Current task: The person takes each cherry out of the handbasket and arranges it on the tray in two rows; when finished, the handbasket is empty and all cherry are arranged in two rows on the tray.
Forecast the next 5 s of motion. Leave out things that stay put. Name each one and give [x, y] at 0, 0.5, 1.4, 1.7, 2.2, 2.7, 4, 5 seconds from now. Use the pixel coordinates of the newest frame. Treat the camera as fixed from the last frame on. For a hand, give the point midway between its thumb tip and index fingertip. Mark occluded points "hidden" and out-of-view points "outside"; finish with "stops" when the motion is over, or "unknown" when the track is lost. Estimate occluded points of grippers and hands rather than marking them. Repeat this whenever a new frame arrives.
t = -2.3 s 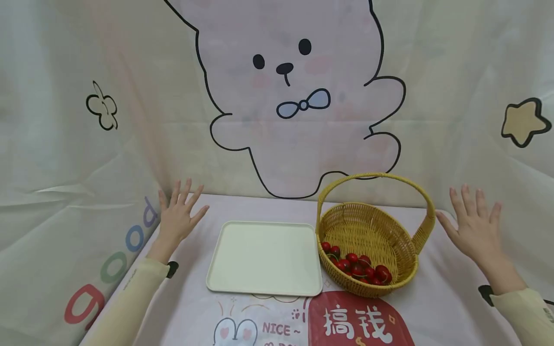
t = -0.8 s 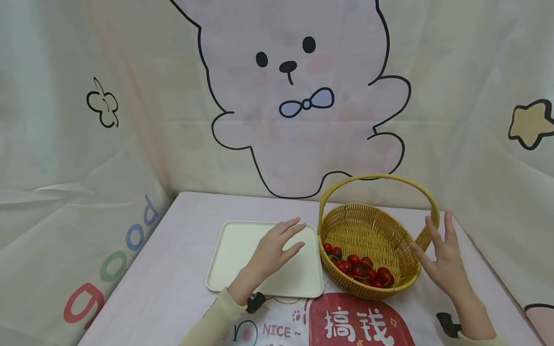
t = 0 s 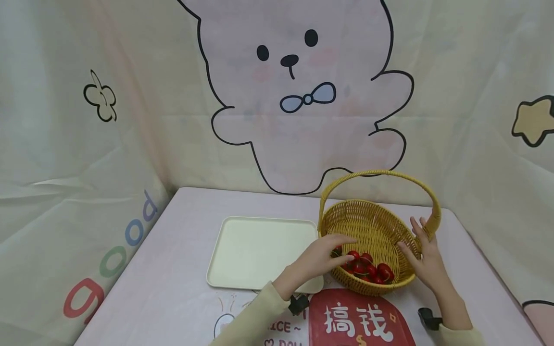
red cherry: [388, 275] [388, 275] [391, 275] [391, 275] [392, 272] [388, 267] [343, 251] [308, 245]
left hand: [361, 251] [381, 263] [399, 276] [399, 278] [400, 274] [394, 267] [350, 253] [315, 246]

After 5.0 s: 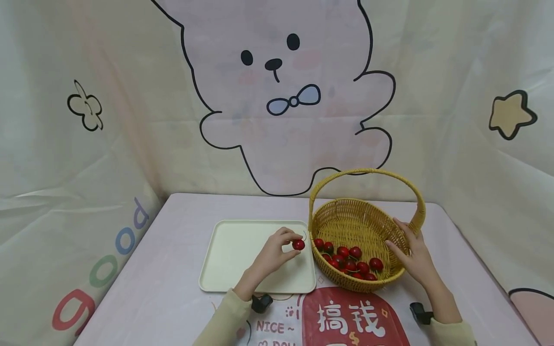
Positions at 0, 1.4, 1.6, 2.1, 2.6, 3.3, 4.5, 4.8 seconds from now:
left hand: [306, 246] [304, 240] [303, 241] [303, 241] [302, 242] [303, 240] [319, 235] [335, 242]

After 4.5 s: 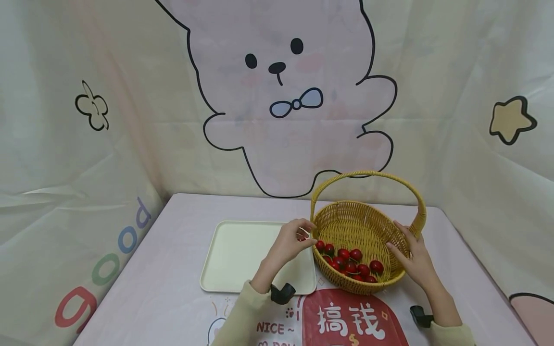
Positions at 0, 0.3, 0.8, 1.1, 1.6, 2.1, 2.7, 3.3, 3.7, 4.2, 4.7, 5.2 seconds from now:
red cherry: [377, 267] [377, 267] [377, 267] [377, 267] [377, 267] [378, 267] [378, 266] [377, 262] [377, 257] [374, 249] [359, 243] [343, 239]
left hand: [321, 236] [336, 243] [361, 258] [370, 261] [382, 263] [384, 264] [385, 267] [386, 263] [385, 257] [382, 251] [369, 246] [352, 242]

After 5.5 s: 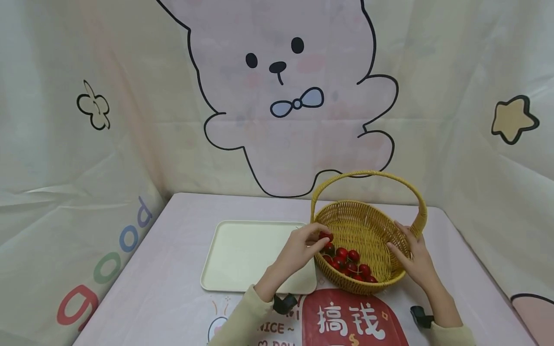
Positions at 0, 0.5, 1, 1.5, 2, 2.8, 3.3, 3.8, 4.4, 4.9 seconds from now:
red cherry: [326, 236] [305, 237] [295, 236] [290, 236] stops
left hand: [335, 239] [315, 239] [305, 240] [298, 238] [297, 238] [297, 240] [299, 237] [313, 236] [346, 251] [370, 266]

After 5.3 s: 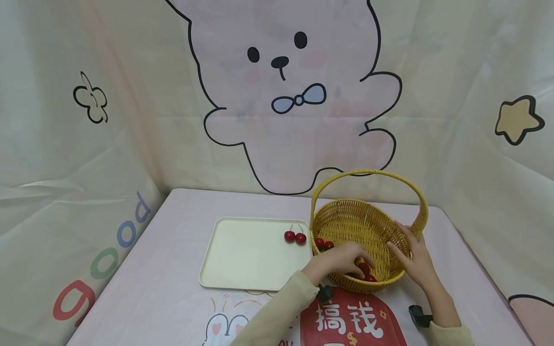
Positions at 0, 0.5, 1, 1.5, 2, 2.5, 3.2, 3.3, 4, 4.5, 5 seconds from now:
red cherry: [370, 279] [371, 277] [374, 278] [373, 268] [357, 258] [331, 247] [298, 231] [295, 229] [279, 226] [277, 230] [278, 233]
left hand: [375, 274] [377, 281] [380, 281] [379, 272] [364, 262] [339, 252] [307, 235] [303, 232] [284, 227] [281, 230] [283, 233]

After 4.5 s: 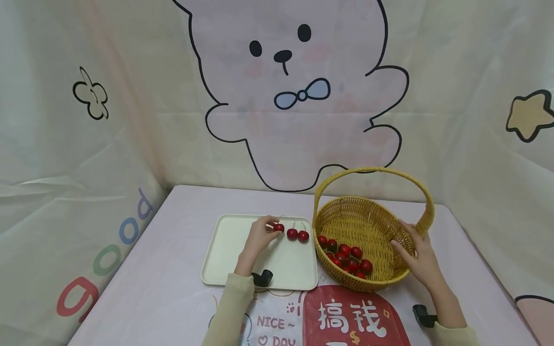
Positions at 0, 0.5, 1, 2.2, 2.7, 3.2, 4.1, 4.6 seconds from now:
left hand: [283, 228] [285, 231] [286, 232] [292, 226] [319, 234] [351, 256] [380, 270] [378, 272]

